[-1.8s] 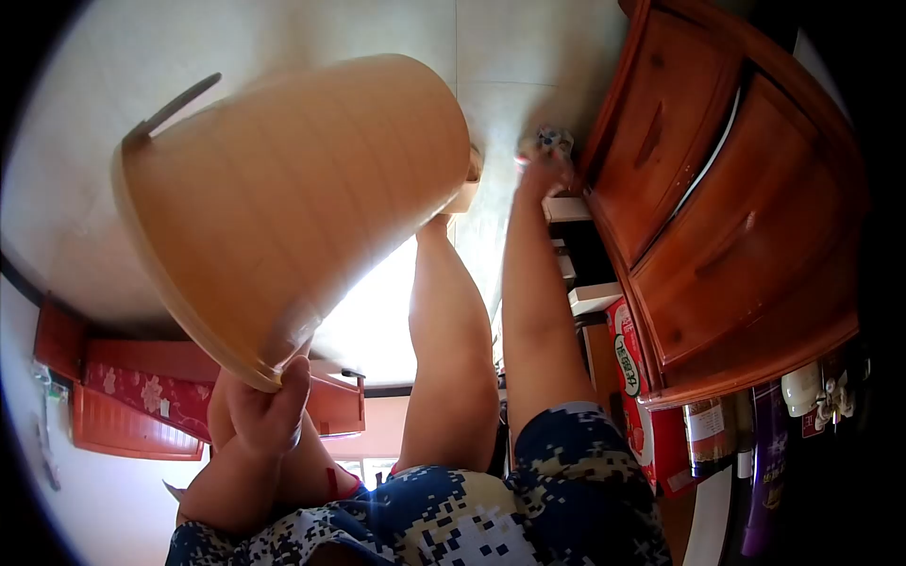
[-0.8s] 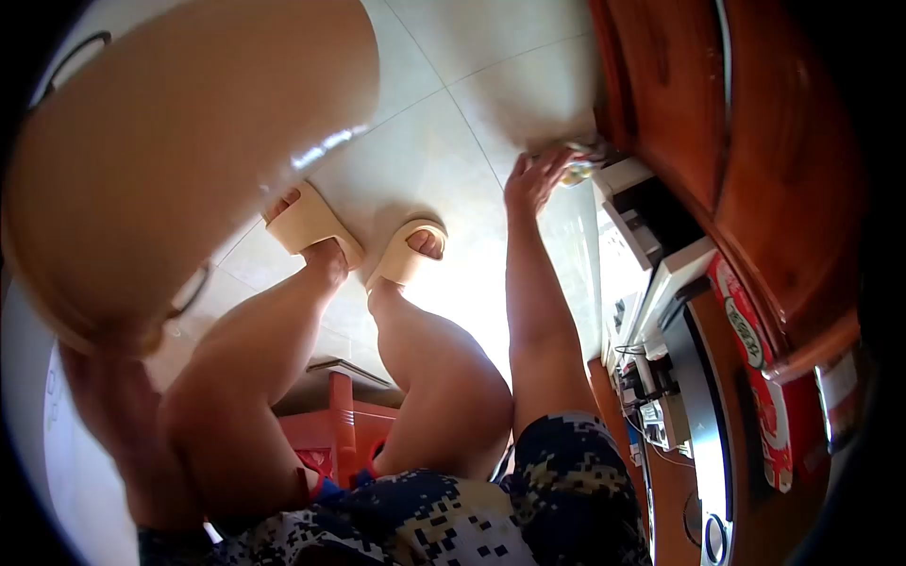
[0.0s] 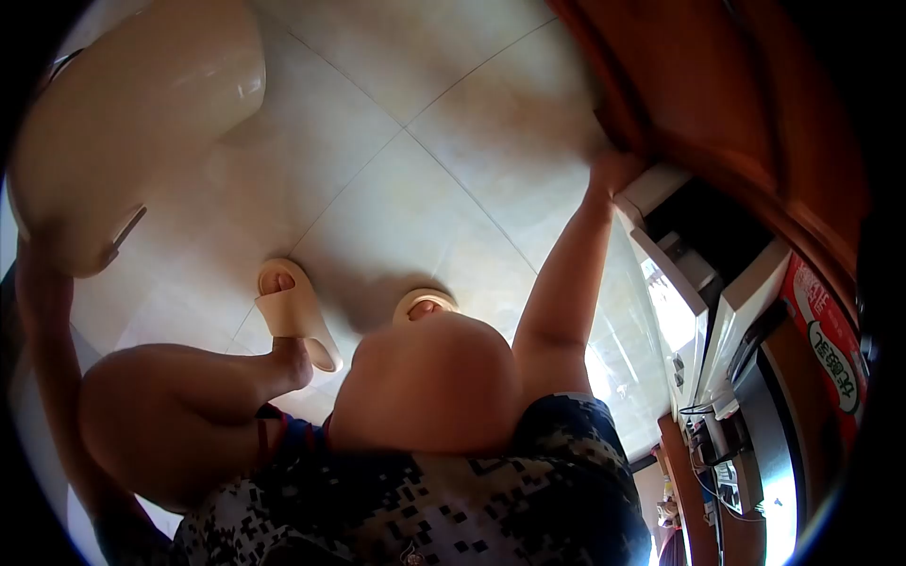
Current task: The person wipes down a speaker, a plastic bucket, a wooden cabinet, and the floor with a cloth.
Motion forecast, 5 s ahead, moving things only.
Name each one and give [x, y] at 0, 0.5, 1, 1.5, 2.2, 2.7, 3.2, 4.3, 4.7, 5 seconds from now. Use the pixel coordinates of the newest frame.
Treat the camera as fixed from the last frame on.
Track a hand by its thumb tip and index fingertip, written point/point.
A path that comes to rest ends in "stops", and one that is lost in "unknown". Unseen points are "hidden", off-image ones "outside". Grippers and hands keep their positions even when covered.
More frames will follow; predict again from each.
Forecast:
beige plastic bucket: [130, 125] [158, 60] [163, 55] [165, 54] [172, 56] [160, 72] [180, 37] [224, 1] outside outside
multicolored patterned cloth: [583, 183] [579, 182] [606, 163] [630, 283] [603, 239] [618, 266] [628, 288] [603, 249] [618, 266] [614, 266]
left hand: [51, 212]/[45, 158] [55, 164]/[58, 129] [73, 154]/[73, 117] [75, 173]/[69, 132] [89, 143]/[89, 115] [81, 159]/[80, 126] [98, 133]/[98, 107] [143, 77]/[161, 48] [141, 79]/[156, 48] [135, 83]/[150, 53]
right hand: [611, 138]/[635, 125] [545, 203]/[560, 183] [596, 155]/[618, 149] [637, 287]/[651, 305] [612, 229]/[619, 222] [639, 236]/[646, 241] [645, 310]/[647, 314] [622, 229]/[628, 221] [632, 285]/[639, 284] [648, 261]/[657, 263]

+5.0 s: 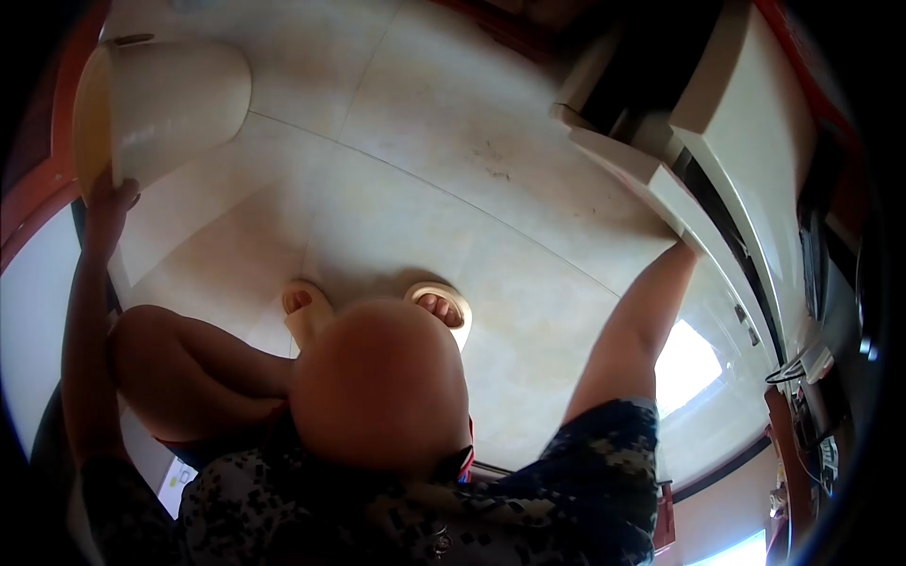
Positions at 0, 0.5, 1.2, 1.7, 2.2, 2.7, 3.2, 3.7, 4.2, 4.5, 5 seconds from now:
beige plastic bucket: [159, 110] [153, 109] [153, 103] [151, 104] [131, 122] stops
multicolored patterned cloth: [630, 205] [617, 207] hidden hidden hidden hidden hidden hidden hidden hidden [529, 84]
left hand: [127, 181]/[132, 160] [131, 183]/[137, 163] [132, 181]/[135, 164] [132, 177]/[136, 162] [78, 110]/[61, 84] unknown
right hand: [683, 192]/[695, 192] [636, 184]/[639, 183] [635, 138]/[643, 140] [634, 131]/[644, 133] [528, 210]/[556, 183] unknown

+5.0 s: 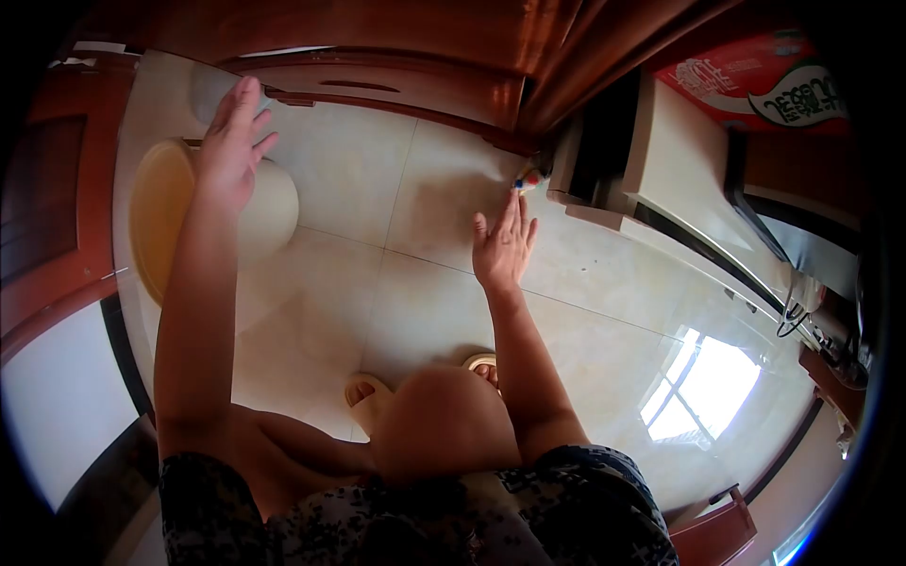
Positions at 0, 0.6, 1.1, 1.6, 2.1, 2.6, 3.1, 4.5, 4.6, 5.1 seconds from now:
multicolored patterned cloth: [529, 177] [518, 201] [481, 209] [630, 246] [620, 256] [503, 183] hidden [403, 111] [407, 110] [426, 106]
left hand: [249, 81]/[249, 83] [335, 142]/[326, 128] [340, 163]/[335, 147] [354, 178]/[347, 169] [375, 185]/[370, 172] [356, 198]/[342, 185] [364, 275]/[303, 242] unknown
right hand: [486, 208]/[528, 184] [497, 229]/[504, 208] [474, 229]/[470, 206] [621, 243]/[639, 232] [622, 252]/[630, 243] [500, 199]/[515, 173] [446, 113]/[453, 90] [418, 120]/[404, 110] [442, 102]/[437, 90] [418, 126]/[414, 112]

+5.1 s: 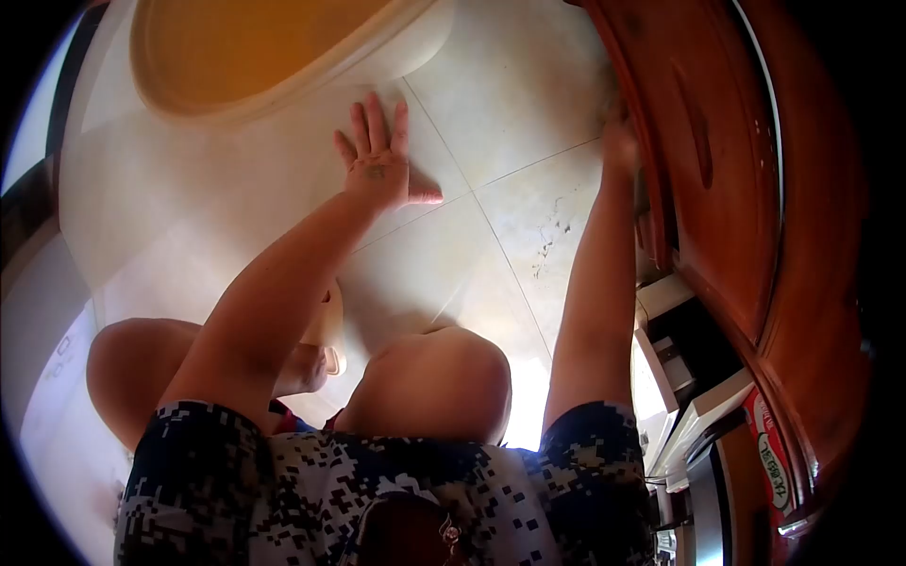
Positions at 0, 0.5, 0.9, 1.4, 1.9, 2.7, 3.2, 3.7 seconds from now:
multicolored patterned cloth: [617, 113] [485, 8] [512, 166] [509, 219] [579, 165] [561, 252] [499, 290] [630, 216]
right hand: [592, 115]/[601, 101] [525, 44]/[532, 18] [536, 180]/[526, 168] [522, 224]/[516, 201] [604, 180]/[594, 152] [584, 267]/[584, 244] [493, 303]/[514, 287] [614, 214]/[608, 188]

